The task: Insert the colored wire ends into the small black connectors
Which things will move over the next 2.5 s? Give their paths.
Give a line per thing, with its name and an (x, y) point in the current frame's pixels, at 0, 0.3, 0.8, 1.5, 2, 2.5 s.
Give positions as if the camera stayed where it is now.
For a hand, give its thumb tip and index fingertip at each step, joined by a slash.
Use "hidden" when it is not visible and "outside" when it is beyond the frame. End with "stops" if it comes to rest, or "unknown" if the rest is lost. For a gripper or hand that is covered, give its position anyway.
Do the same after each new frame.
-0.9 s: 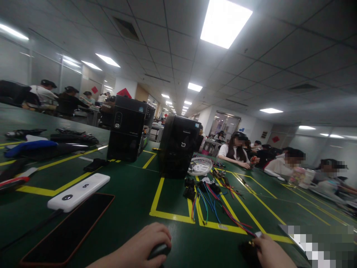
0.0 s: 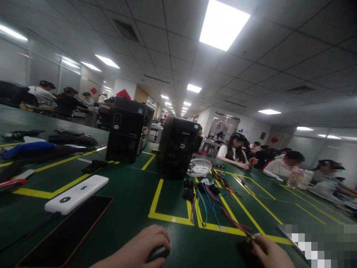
black connector with red and blue wires: (248, 237) (247, 237) (246, 237) (244, 237) (242, 235) (240, 234)
right hand: (255, 241)/(247, 240) (251, 238)/(246, 242) (250, 239)/(244, 241) (248, 240)/(242, 242) (246, 239)/(240, 244) (242, 239)/(236, 244)

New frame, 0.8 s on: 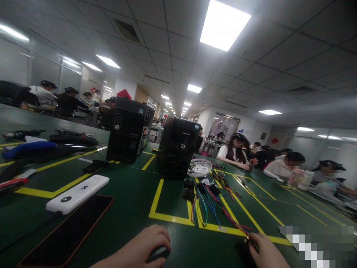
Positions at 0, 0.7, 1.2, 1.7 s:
black connector with red and blue wires: (247, 237) (244, 237) (242, 236) (240, 234)
right hand: (250, 240)/(244, 242) (248, 240)/(242, 243) (246, 240)/(240, 245) (242, 239)/(236, 244)

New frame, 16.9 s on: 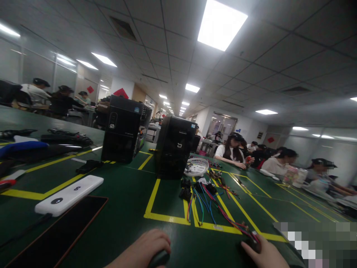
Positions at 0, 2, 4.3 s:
right hand: (248, 239)/(250, 239) (263, 241)/(255, 237) unknown

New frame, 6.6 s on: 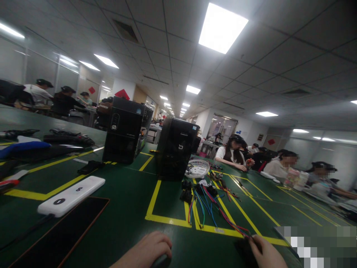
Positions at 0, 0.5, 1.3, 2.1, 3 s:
black connector with red and blue wires: (247, 237) (247, 238) (238, 235) (246, 237) (240, 237)
right hand: (252, 238)/(247, 243) (252, 240)/(247, 242) (243, 240)/(234, 245) (260, 246)/(250, 236) (246, 241)/(240, 244)

